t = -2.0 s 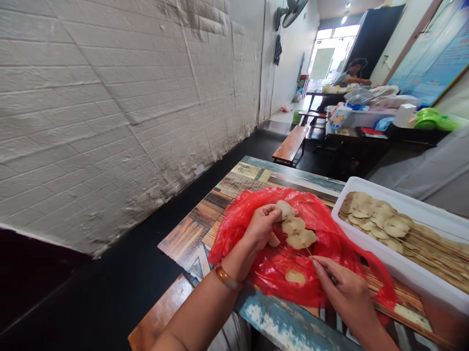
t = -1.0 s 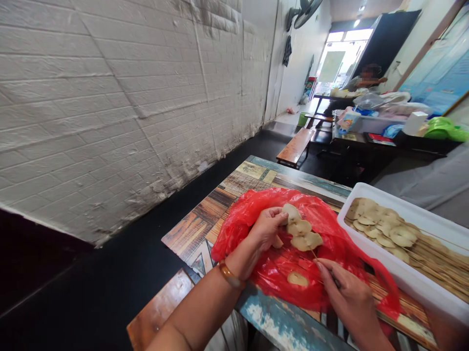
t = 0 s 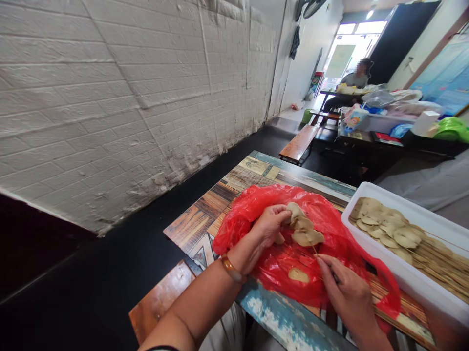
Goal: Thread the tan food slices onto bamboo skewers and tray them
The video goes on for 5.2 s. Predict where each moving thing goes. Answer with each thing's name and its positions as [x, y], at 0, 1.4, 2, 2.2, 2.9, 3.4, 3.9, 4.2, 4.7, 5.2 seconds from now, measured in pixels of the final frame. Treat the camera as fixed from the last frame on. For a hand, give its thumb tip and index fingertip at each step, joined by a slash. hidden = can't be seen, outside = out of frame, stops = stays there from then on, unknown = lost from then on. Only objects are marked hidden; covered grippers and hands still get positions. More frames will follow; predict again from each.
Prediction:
left hand: [295, 214]/[293, 217] [295, 211]/[288, 219] [294, 214]/[288, 220] [295, 213]/[293, 218] [292, 208]/[291, 213] [292, 211]/[286, 217] [295, 212]/[295, 216] [296, 211]/[296, 215] [295, 210]/[298, 217] [293, 204]/[298, 212]

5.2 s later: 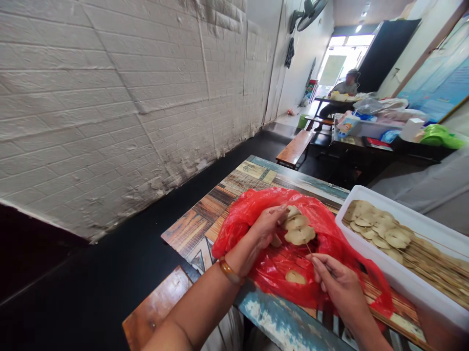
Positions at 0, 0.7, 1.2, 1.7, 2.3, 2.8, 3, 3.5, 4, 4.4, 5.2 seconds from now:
bamboo skewer with three tan food slices: [299, 231] [306, 223] [300, 219] [302, 220] [306, 226] [298, 228] [297, 229] [298, 230] [300, 230] [303, 231] [297, 237]
left hand: [289, 207]/[294, 215] [307, 228]/[309, 220] [301, 221]/[301, 215] [305, 225]/[304, 218] [313, 237]/[305, 226] [292, 211]/[291, 206] [291, 211]/[291, 207] [294, 214]/[291, 208] [297, 218]/[294, 211] [300, 222]/[297, 218] [279, 203]/[282, 207]
right hand: [313, 261]/[306, 258] [314, 254]/[307, 251] [310, 255]/[304, 258] [310, 256]/[305, 260] [312, 255]/[307, 256] [307, 259]/[302, 260] [305, 259]/[300, 262] [306, 259]/[301, 261] [308, 259]/[304, 265] [309, 260]/[305, 261] [311, 264]/[307, 268]

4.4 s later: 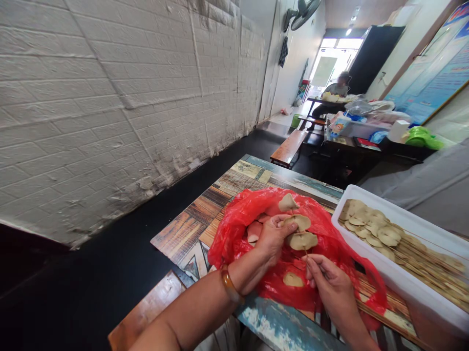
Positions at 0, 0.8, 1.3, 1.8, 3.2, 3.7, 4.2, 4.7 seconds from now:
bamboo skewer with three tan food slices: [300, 233] [295, 239] [294, 240] [294, 241] [293, 240] [294, 240] [296, 241] [301, 234]
left hand: [299, 224]/[294, 219] [277, 204]/[279, 208] [278, 207]/[279, 213] [279, 208]/[282, 212] [288, 214]/[284, 215] [291, 214]/[288, 215] [294, 216]/[293, 217] [293, 215]/[288, 220]
right hand: [307, 262]/[302, 263] [309, 266]/[304, 270] [309, 268]/[304, 268] [308, 270]/[304, 270] [305, 268]/[298, 269] [306, 266]/[299, 269] [307, 264]/[304, 276] [313, 259]/[307, 264]

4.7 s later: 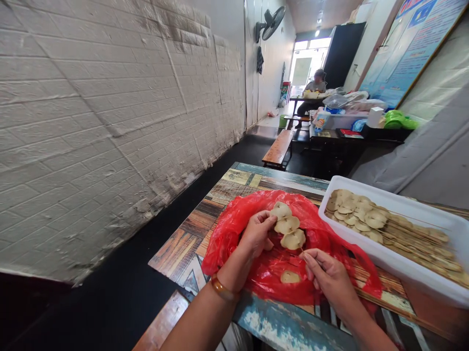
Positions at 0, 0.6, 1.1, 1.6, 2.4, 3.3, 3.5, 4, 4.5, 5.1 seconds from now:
bamboo skewer with three tan food slices: [290, 233] [287, 237] [280, 236] [282, 236] [286, 231] [290, 227] stops
left hand: [279, 216]/[277, 222] [271, 209]/[277, 212] [271, 210]/[277, 215] [273, 212]/[280, 217] [279, 216]/[286, 217] [287, 222]/[287, 217] [287, 222]/[288, 219] [288, 225]/[290, 220] [289, 228]/[290, 220] [289, 229]/[290, 225]
right hand: [304, 255]/[301, 261] [301, 259]/[297, 264] [300, 265]/[294, 266] [302, 267]/[296, 265] [305, 260]/[299, 261] stops

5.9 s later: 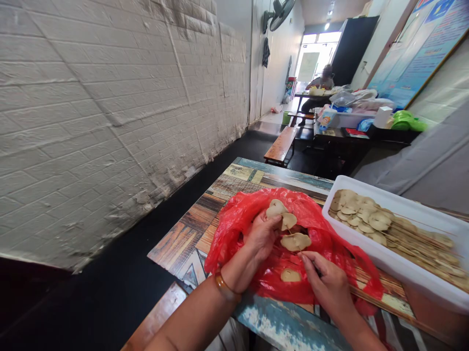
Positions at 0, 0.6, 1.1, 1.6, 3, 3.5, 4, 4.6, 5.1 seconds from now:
left hand: [284, 216]/[282, 211] [286, 217]/[282, 213] [289, 220]/[286, 213] [287, 218]/[282, 210] [296, 227]/[292, 211] [278, 212]/[270, 203] [283, 215]/[277, 206] [284, 214]/[282, 209] [292, 222]/[288, 216]

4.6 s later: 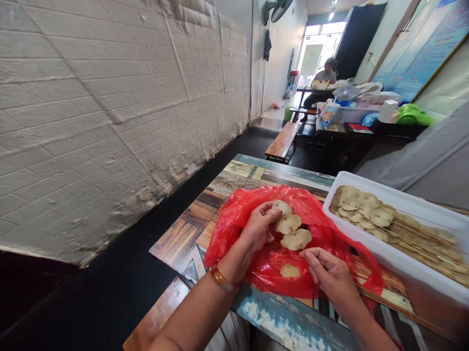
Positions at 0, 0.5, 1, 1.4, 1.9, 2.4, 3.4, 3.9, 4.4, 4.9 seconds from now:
left hand: [283, 211]/[281, 205] [291, 219]/[288, 212] [299, 226]/[295, 214] [300, 226]/[296, 216] [302, 233]/[299, 221] [300, 229]/[295, 216] [284, 212]/[283, 209] [286, 213]/[286, 211] [289, 215]/[288, 213] [276, 207]/[274, 207]
right hand: [306, 254]/[300, 257] [305, 252]/[299, 257] [307, 251]/[300, 254] [307, 250]/[300, 253] [307, 250]/[304, 260] [308, 252]/[306, 263] [305, 254]/[302, 264] [306, 255]/[303, 264] [307, 254]/[304, 264] [304, 258]/[301, 267]

